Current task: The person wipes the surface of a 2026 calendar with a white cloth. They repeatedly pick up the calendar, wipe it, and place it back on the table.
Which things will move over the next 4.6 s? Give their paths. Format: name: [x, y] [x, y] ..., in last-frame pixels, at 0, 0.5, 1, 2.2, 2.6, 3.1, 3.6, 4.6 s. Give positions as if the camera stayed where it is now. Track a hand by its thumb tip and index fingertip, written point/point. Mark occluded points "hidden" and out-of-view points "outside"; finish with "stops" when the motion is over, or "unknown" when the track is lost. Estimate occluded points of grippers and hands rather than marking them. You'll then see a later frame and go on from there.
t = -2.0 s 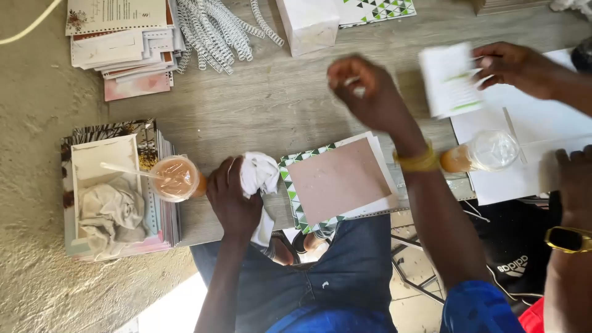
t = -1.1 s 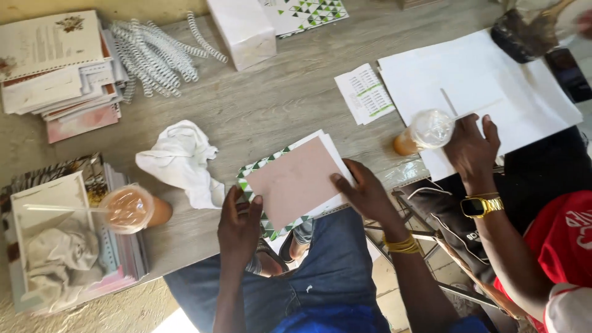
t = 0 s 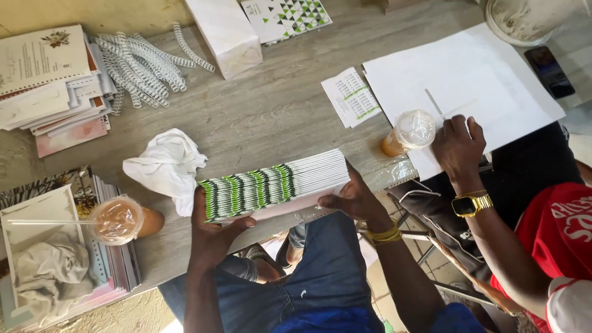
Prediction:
stack of green-patterned cardboard covers: [275, 187] [280, 184] [280, 184] [266, 194] [269, 194] [270, 192] [257, 195] [257, 195]
2026 calendar sheet: [352, 97] [352, 97] [352, 97] [352, 97] [352, 97] [336, 97] [313, 131] [265, 212]
left hand: [251, 219]/[204, 187] [269, 223]/[224, 162] [270, 224]/[241, 190] [245, 197]/[206, 185] [248, 195]/[210, 183] [250, 194]/[210, 182] [251, 207]/[217, 183] [253, 240]/[255, 248]
right hand: [320, 201]/[322, 158] [325, 205]/[318, 142] [312, 198]/[313, 159] [285, 173]/[289, 178] [330, 111]/[345, 97] [345, 106]/[367, 80] [333, 131]/[343, 118] [300, 198]/[296, 166]

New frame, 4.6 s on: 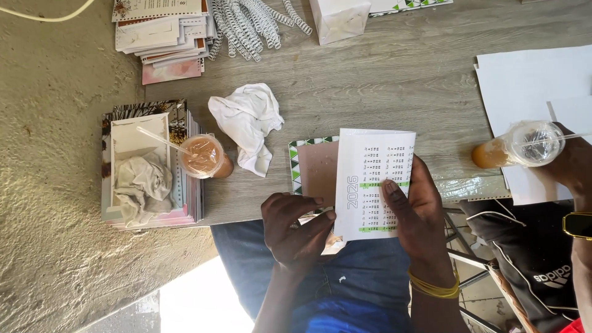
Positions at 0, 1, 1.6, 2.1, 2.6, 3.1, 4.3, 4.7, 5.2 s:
2026 calendar sheet: [374, 184] [366, 184] [347, 231] [353, 245] [345, 237] [364, 226] [344, 213] [337, 229] [345, 199]
left hand: [336, 210]/[337, 218] [309, 198]/[314, 203] [326, 203]/[327, 209] [338, 210]/[336, 217] [344, 216]/[338, 218] [303, 202]/[290, 203] [282, 199]/[272, 202] [278, 221]/[282, 220] [289, 190]/[291, 178]
right hand: [391, 183]/[392, 148] [382, 202]/[382, 164] [362, 213]/[367, 183] [364, 227]/[362, 222] [362, 227]/[361, 235] [432, 201]/[443, 190] [412, 190]/[427, 190] [392, 207]/[389, 195] [400, 181]/[396, 170]

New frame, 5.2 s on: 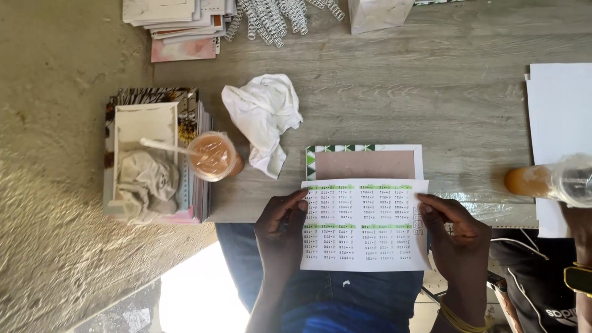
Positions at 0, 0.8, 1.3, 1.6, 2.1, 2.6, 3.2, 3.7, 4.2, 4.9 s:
2026 calendar sheet: [364, 226] [368, 184] stops
left hand: [301, 204]/[305, 191] [312, 168]/[320, 156] [312, 171]/[318, 158] [312, 168]/[317, 156] [312, 168]/[317, 156] [313, 168]/[317, 151] [305, 174]/[317, 151] stops
right hand: [425, 208]/[422, 195] [421, 172]/[419, 154] [422, 175]/[419, 153] [420, 172]/[418, 150] stops

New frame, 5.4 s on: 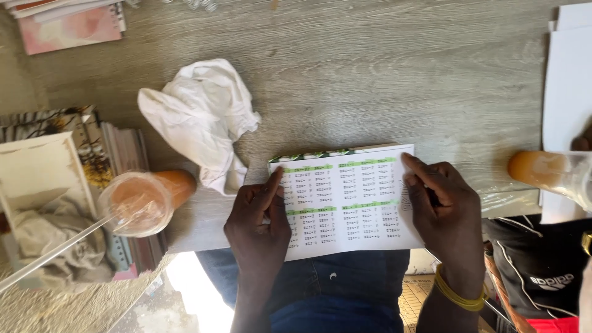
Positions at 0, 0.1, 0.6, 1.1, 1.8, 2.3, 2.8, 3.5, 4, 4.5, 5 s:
right hand: [409, 180]/[407, 154] [409, 180]/[406, 153] [409, 179]/[406, 153] [410, 178]/[407, 153] [409, 178]/[405, 153] [408, 180]/[406, 155] [407, 179]/[407, 154] [409, 179]/[404, 155] [410, 180]/[407, 156] [410, 179]/[406, 155] [467, 159]/[466, 140]

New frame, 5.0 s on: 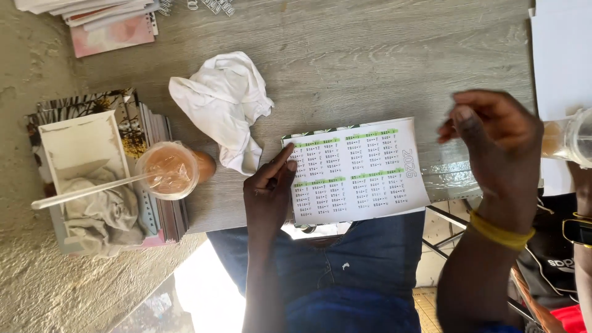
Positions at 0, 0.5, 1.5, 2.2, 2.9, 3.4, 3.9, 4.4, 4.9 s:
white cloth: [223, 104] [223, 104] [223, 104] [226, 86] [246, 95] outside outside [446, 271] [407, 210]
2026 calendar sheet: [354, 172] [350, 170] [345, 165] [345, 159] stops
left hand: [293, 165]/[290, 146] [292, 167]/[288, 146] [281, 169]/[277, 147] [230, 114]/[222, 105] [229, 112]/[226, 98] [380, 318]/[386, 290] [345, 330]/[351, 279] [263, 277]/[248, 268] [319, 222]/[319, 197]
right hand: [457, 114]/[455, 100] [395, 191]/[390, 211] [308, 256]/[291, 213] outside/[373, 308] outside [443, 325]/[453, 249] outside outside/[583, 254] [463, 180]/[465, 178]

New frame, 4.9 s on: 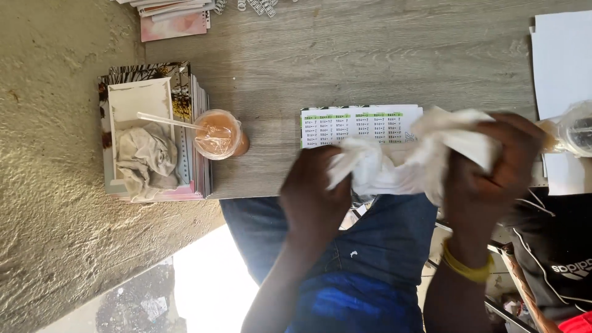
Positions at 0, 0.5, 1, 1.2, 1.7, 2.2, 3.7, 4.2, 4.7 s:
white cloth: [412, 162] [381, 151] [383, 154] [383, 167] [383, 181] [365, 196] [353, 199] [365, 183] [362, 134]
left hand: [334, 178]/[337, 153] [346, 165]/[349, 149] [345, 167]/[348, 150] [345, 172]/[350, 150] [351, 171]/[358, 150] [325, 180]/[327, 167] [340, 174]/[346, 159] [339, 180]/[345, 163] [322, 139]/[326, 117]
right hand: [462, 142]/[462, 134] [395, 121]/[401, 109] [415, 141]/[410, 132] [419, 174]/[414, 158] [395, 202]/[405, 186] [402, 205]/[410, 187] [370, 190]/[378, 173] [358, 136]/[363, 120] [397, 101]/[405, 96]

